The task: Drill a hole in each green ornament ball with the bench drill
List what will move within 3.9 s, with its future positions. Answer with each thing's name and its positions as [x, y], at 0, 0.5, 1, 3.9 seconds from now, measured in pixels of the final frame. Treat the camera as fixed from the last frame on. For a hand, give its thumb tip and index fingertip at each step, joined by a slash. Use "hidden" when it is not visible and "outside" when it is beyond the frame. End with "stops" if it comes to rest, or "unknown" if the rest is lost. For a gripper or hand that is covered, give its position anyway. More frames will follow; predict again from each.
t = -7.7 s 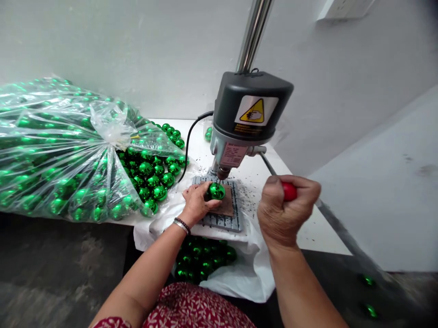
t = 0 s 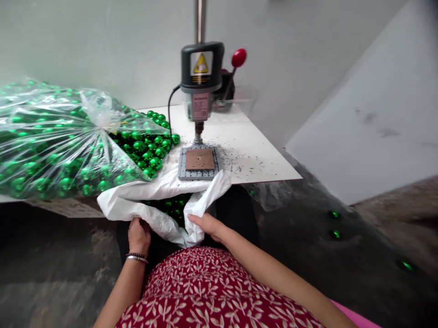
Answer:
white sack: [166, 208] [162, 203] [169, 204] [194, 226]
left hand: [146, 222]/[145, 222] [147, 219]/[142, 219] [151, 214]/[146, 215] [104, 243]/[87, 239]

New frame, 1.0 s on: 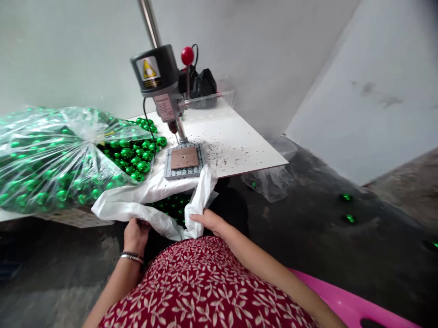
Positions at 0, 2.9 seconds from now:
white sack: [159, 206] [182, 224]
left hand: [142, 218]/[137, 219] [99, 249]/[86, 247]
right hand: [188, 213]/[188, 213] [225, 231]/[229, 225]

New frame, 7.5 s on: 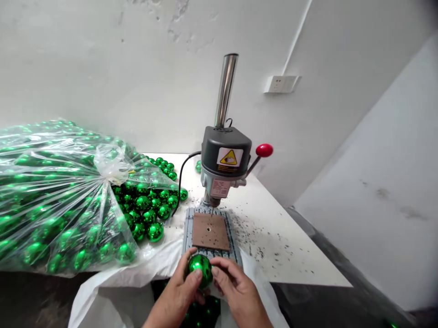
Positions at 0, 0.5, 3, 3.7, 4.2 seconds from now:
green ornament ball: [199, 271] [196, 231] [208, 220] [209, 221] [211, 224]
left hand: [200, 266]/[198, 251] [201, 232]/[199, 226] [215, 229]/[212, 222] [216, 228]/[212, 224] [217, 235]/[213, 225]
right hand: [211, 268]/[207, 266] [224, 264]/[220, 260] unknown

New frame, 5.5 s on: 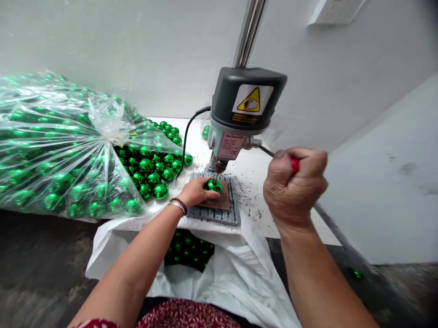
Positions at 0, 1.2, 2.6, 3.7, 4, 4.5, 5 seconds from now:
drill feed lever with red knob: [294, 165] [313, 121] [314, 130] [316, 129] [315, 130] [306, 89] [306, 91]
green ornament ball: [214, 187] [208, 201] hidden hidden hidden hidden hidden
left hand: [219, 197]/[216, 188] [211, 214]/[211, 196] [208, 195]/[205, 180] [210, 187]/[209, 181] [212, 188]/[210, 177] [211, 190]/[210, 176] [216, 198]/[216, 179]
right hand: [279, 153]/[280, 157] [295, 109]/[296, 119] [296, 117]/[292, 125] [298, 117]/[297, 126] [298, 113]/[300, 124] [286, 84]/[301, 90] [286, 87]/[299, 93]

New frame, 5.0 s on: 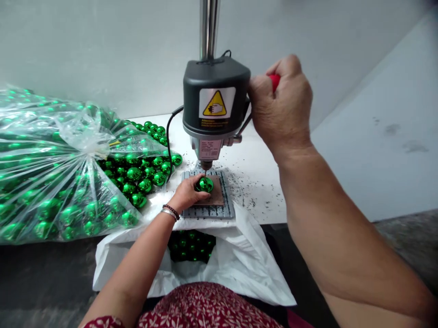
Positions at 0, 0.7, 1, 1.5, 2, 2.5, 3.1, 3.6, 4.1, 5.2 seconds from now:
drill feed lever with red knob: [273, 82] [274, 148] [271, 160] [273, 163] [283, 106] [282, 109] [283, 109] [283, 107] [277, 84] [280, 84]
green ornament ball: [205, 186] [205, 186] [205, 186] [206, 186] [195, 217] hidden hidden hidden hidden hidden
green ornament ball: hidden hidden hidden hidden hidden hidden [181, 185] [196, 183] [203, 185] [204, 185]
left hand: [209, 195]/[207, 176] [209, 196]/[207, 178] [209, 196]/[208, 179] [210, 196]/[207, 180] [182, 197]/[180, 180] [157, 187]/[157, 173] [179, 182]/[180, 177] [199, 190]/[195, 177] [205, 194]/[205, 177] [209, 191]/[205, 176]
right hand: [254, 80]/[267, 86] [256, 139]/[258, 146] [254, 151]/[257, 156] [254, 148]/[258, 152] [258, 100]/[261, 109] [259, 98]/[263, 109] [263, 102]/[266, 109] [258, 97]/[270, 106] [255, 83]/[271, 88] [255, 83]/[272, 89]

